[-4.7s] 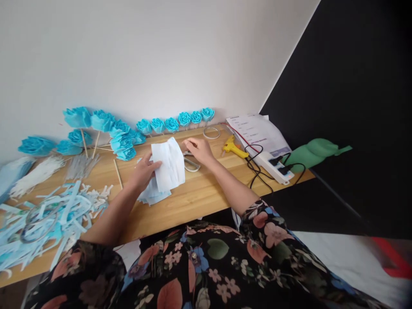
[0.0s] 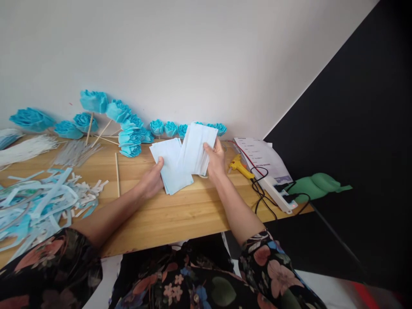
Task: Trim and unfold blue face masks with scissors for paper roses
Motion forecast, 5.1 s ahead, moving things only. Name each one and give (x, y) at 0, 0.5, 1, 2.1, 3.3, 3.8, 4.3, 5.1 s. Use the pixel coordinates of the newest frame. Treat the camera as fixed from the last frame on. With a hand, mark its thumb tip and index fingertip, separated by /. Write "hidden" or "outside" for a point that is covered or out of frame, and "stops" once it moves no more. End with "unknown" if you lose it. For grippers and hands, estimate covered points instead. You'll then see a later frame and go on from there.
stack of trimmed blue face masks: (185, 157) (174, 166) (174, 167) (174, 167) (184, 159) (176, 170) (174, 167) (175, 160)
left hand: (164, 155)/(175, 158) (172, 158)/(178, 158) (172, 161)/(179, 160) (173, 160)/(177, 159) (163, 154)/(174, 153) (166, 156)/(175, 157) (175, 166)/(177, 160) (160, 154)/(165, 165)
right hand: (204, 144)/(207, 137) (182, 160)/(181, 152) (181, 160)/(183, 158) (183, 159)/(181, 150) (207, 146)/(201, 146) (189, 153)/(186, 150) (184, 155)/(187, 145) (185, 157)/(186, 154)

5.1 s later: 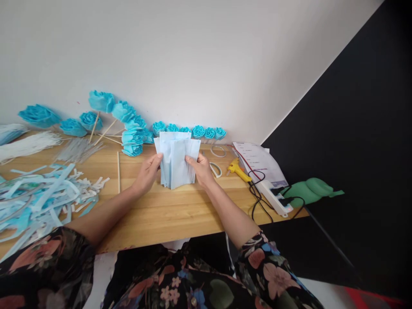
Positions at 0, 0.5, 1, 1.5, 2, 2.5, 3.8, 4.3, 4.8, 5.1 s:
stack of trimmed blue face masks: (176, 160) (198, 150) (198, 158) (183, 162) (199, 152) (182, 164) (197, 149) (214, 151) (197, 149) (173, 168)
flat light blue face mask: hidden (170, 163) (167, 186) stops
left hand: (162, 153)/(166, 164) (160, 150)/(166, 150) (164, 159)/(159, 142) (169, 157)/(170, 159) (164, 153)/(163, 142) (171, 158)/(173, 166) (161, 150)/(165, 156) (152, 145)/(157, 144) (157, 152)/(155, 146) (154, 149)/(155, 147)
right hand: (186, 157)/(186, 155) (207, 145)/(208, 143) (202, 149)/(196, 151) (191, 154)/(190, 152) (203, 146)/(205, 146) (187, 156)/(186, 154) (203, 144)/(198, 146) (211, 142)/(208, 141) (199, 140)/(197, 140) (179, 149)/(184, 142)

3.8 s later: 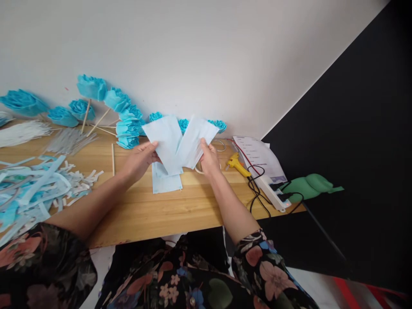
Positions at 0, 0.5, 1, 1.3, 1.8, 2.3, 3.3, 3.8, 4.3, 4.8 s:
stack of trimmed blue face masks: (196, 142) (214, 144) (195, 142) (170, 162) (170, 162) (167, 146) (171, 158) (184, 119) (168, 172) (173, 152)
left hand: (157, 142)/(162, 149) (148, 137)/(154, 136) (154, 145)/(152, 139) (150, 142)/(152, 139) (159, 150)/(155, 140) (160, 145)/(156, 132) (150, 141)/(154, 141) (143, 140)/(148, 139) (149, 144)/(147, 139) (168, 151)/(168, 140)
right hand: (202, 137)/(197, 139) (210, 135)/(208, 134) (199, 133)/(196, 133) (177, 142)/(182, 135) (170, 146)/(172, 142) (170, 130)/(172, 131) (170, 148)/(175, 148) (190, 108)/(189, 105) (167, 162)/(175, 161) (182, 142)/(185, 138)

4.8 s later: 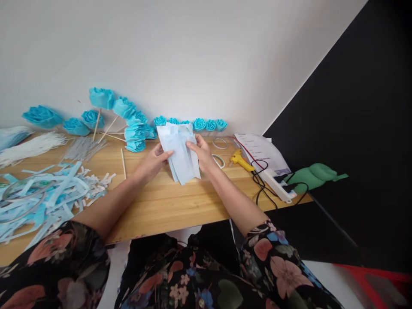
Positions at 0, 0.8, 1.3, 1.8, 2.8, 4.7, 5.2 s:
stack of trimmed blue face masks: (179, 152) (180, 147) (177, 150) (179, 152) (195, 139) (189, 141) (181, 153)
left hand: (174, 151)/(173, 141) (172, 155)/(169, 154) (177, 160)/(174, 162) (181, 164)/(180, 160) unknown
right hand: (186, 142)/(189, 138) (181, 159)/(178, 157) (181, 161)/(179, 159) (180, 163)/(177, 161) (193, 147)/(192, 147) (189, 150)/(187, 153) (184, 157)/(182, 151)

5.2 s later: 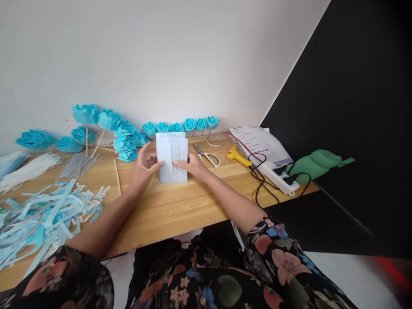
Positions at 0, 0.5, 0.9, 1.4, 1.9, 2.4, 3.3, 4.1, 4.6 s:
stack of trimmed blue face masks: (172, 157) (168, 162) (162, 157) (167, 161) (170, 165) (165, 168) (169, 169) (166, 161) (165, 159)
left hand: (165, 160)/(152, 140) (168, 166)/(166, 163) (162, 160)/(162, 157) (167, 166)/(169, 165) (165, 164)/(167, 162) (163, 161)/(164, 157) (164, 162)/(169, 163) (170, 169)/(167, 163) (172, 171)/(168, 167)
right hand: (174, 162)/(173, 155) (171, 164)/(171, 160) (183, 152)/(177, 143) (177, 158)/(175, 152) (182, 151)/(181, 149) (174, 159)/(176, 161) (181, 148)/(178, 148) (174, 160)/(172, 153) (171, 165)/(174, 167)

